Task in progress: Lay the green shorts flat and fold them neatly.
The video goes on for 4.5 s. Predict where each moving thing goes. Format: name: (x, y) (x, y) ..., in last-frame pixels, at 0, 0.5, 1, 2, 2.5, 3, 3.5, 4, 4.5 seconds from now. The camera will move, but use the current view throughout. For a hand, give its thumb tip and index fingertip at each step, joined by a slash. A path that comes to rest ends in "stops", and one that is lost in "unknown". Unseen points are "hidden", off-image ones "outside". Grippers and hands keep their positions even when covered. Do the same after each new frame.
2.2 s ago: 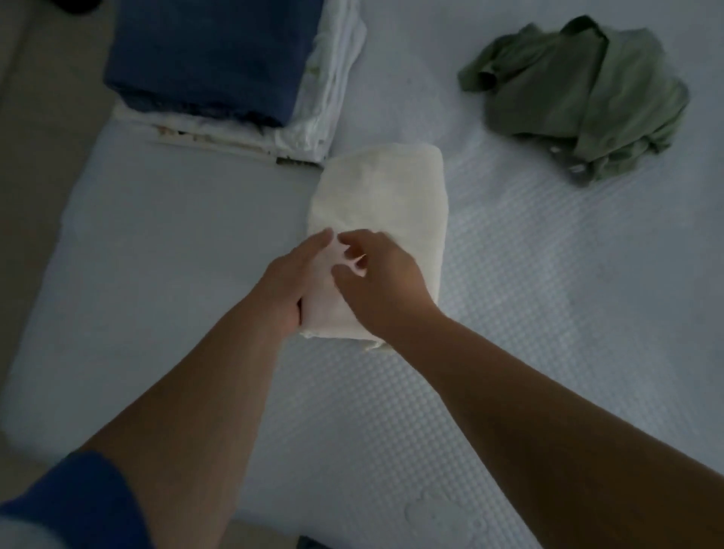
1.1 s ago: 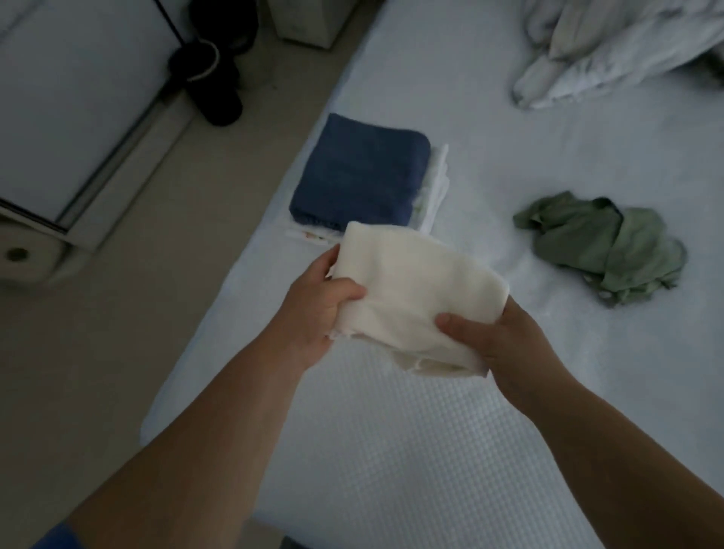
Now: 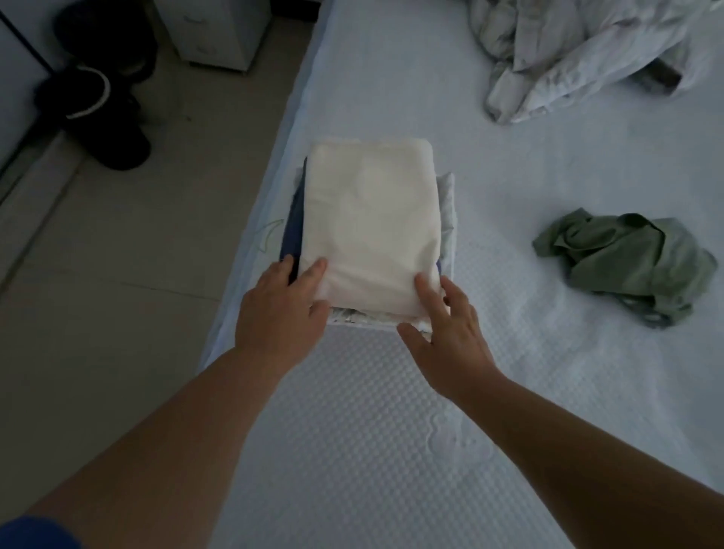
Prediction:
cream-white shorts: (371, 224) (349, 206) stops
green shorts: (631, 263) (631, 263) (618, 256) (697, 477) (716, 486) outside (657, 392) (719, 409) outside
left hand: (318, 297)/(316, 256) (530, 393)/(522, 359) (555, 382)/(531, 342) (672, 472)/(685, 486) (652, 407)/(664, 426) outside (708, 468)/(644, 400) outside/(692, 465) outside
right hand: (399, 320)/(419, 267) (595, 383)/(611, 347) (657, 299)/(650, 285) outside outside outside (723, 485)/(710, 467) outside/(711, 536) outside

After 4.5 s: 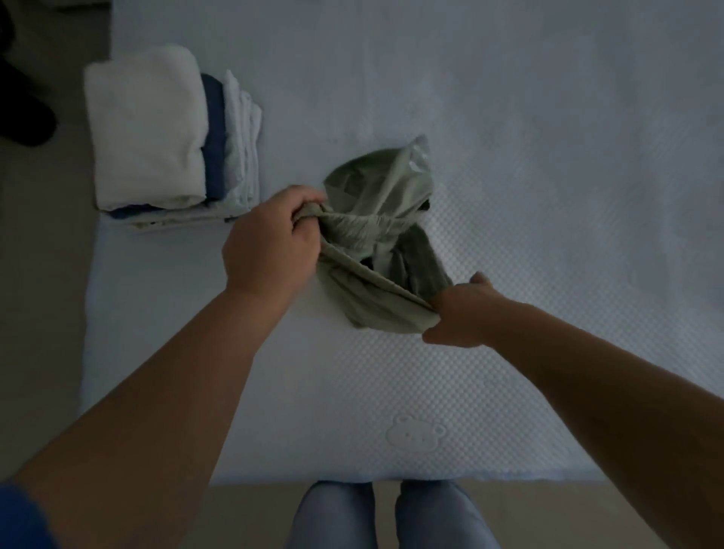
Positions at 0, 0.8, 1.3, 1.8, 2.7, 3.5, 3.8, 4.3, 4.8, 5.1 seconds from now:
green shorts: (379, 238) (481, 336) (615, 396) hidden outside outside outside outside outside (693, 173)
left hand: (300, 207)/(324, 190) (76, 29)/(98, 23) (108, 146)/(128, 130) unknown
right hand: (422, 327)/(436, 326) outside unknown

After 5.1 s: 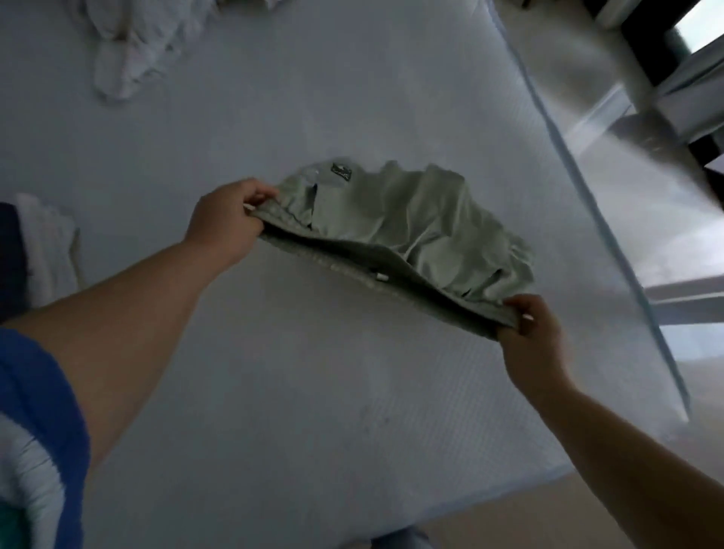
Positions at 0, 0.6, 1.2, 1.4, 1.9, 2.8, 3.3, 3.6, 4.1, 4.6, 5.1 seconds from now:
green shorts: (402, 238) (256, 360) (239, 377) (224, 385) (215, 398) (196, 376) (176, 335) (171, 338) (186, 333) (128, 383) (220, 471)
left hand: (254, 214)/(276, 187) (135, 377)/(147, 363) (138, 373)/(139, 378) (114, 382)/(115, 395) (180, 478)/(176, 478) (205, 460)/(200, 462) (86, 375)/(99, 389) (89, 379)/(82, 395) (108, 374)/(95, 386) (52, 434)/(47, 418) (106, 444)/(102, 432)
right hand: (504, 325)/(503, 297) (271, 507)/(294, 475) (256, 519)/(258, 471) (251, 518)/(248, 475) (320, 498)/(303, 459) (308, 363)/(304, 355) (151, 257)/(151, 251) (144, 276)/(123, 253) (175, 267)/(169, 255) (215, 311)/(216, 309) (274, 386)/(272, 374)

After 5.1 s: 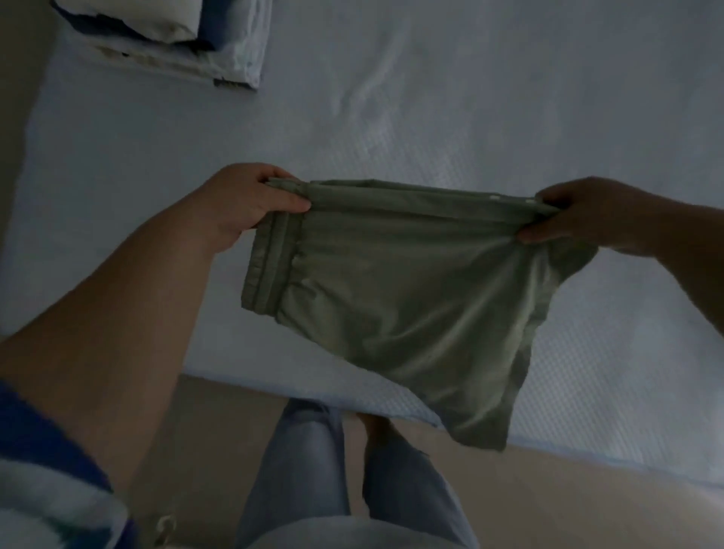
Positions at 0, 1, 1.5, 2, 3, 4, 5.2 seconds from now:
green shorts: (419, 289) (384, 217) (386, 222) (393, 231) (391, 219) (386, 204) (342, 170)
left hand: (315, 205)/(313, 192) (382, 252)/(389, 218) (400, 285)/(408, 249) (416, 298)/(424, 255) (424, 280)/(437, 256) (423, 232)/(410, 228) (304, 140)/(319, 159)
right hand: (510, 239)/(512, 226) (443, 288)/(445, 278) (431, 326)/(435, 329) (459, 348)/(466, 334) (429, 335)/(423, 320) (467, 243)/(469, 240) (278, 186)/(298, 157)

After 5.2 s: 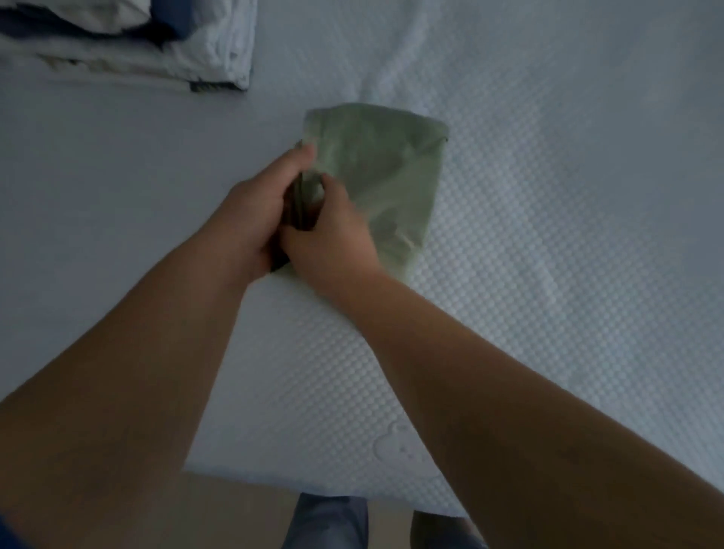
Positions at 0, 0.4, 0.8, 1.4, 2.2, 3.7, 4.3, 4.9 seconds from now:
cream-white shorts: (79, 11) (79, 11) (79, 11) (79, 11) (79, 11) (4, 6) outside outside
green shorts: (373, 187) (348, 199) (340, 208) (333, 248) outside outside outside hidden
stack of folded blue and white clothes: (147, 43) (147, 43) (147, 43) (147, 43) (147, 43) (147, 1) (134, 42) outside
left hand: (316, 148)/(339, 174) (284, 214)/(275, 178) (312, 256)/(280, 205) (294, 273)/(307, 278) unknown
right hand: (284, 219)/(309, 174) (308, 322)/(333, 262) (321, 351)/(320, 318) (371, 247)/(373, 220) unknown

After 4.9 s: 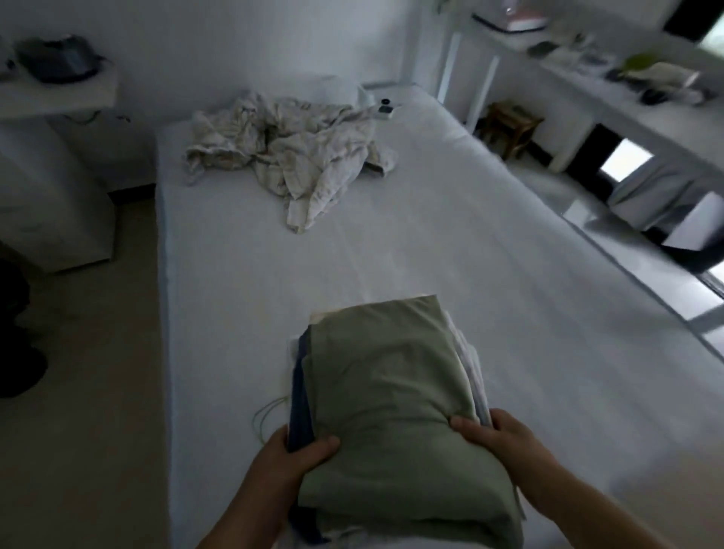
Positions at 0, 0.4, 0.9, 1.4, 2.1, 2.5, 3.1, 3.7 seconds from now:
cream-white shorts: (352, 501) outside outside outside outside outside outside outside
green shorts: (396, 419) outside outside outside outside outside outside outside
stack of folded blue and white clothes: (387, 441) outside outside outside outside outside outside outside
left hand: (349, 442)/(327, 428) outside/(587, 534) outside outside outside outside outside outside
right hand: (446, 429)/(462, 431) outside outside outside outside outside outside outside

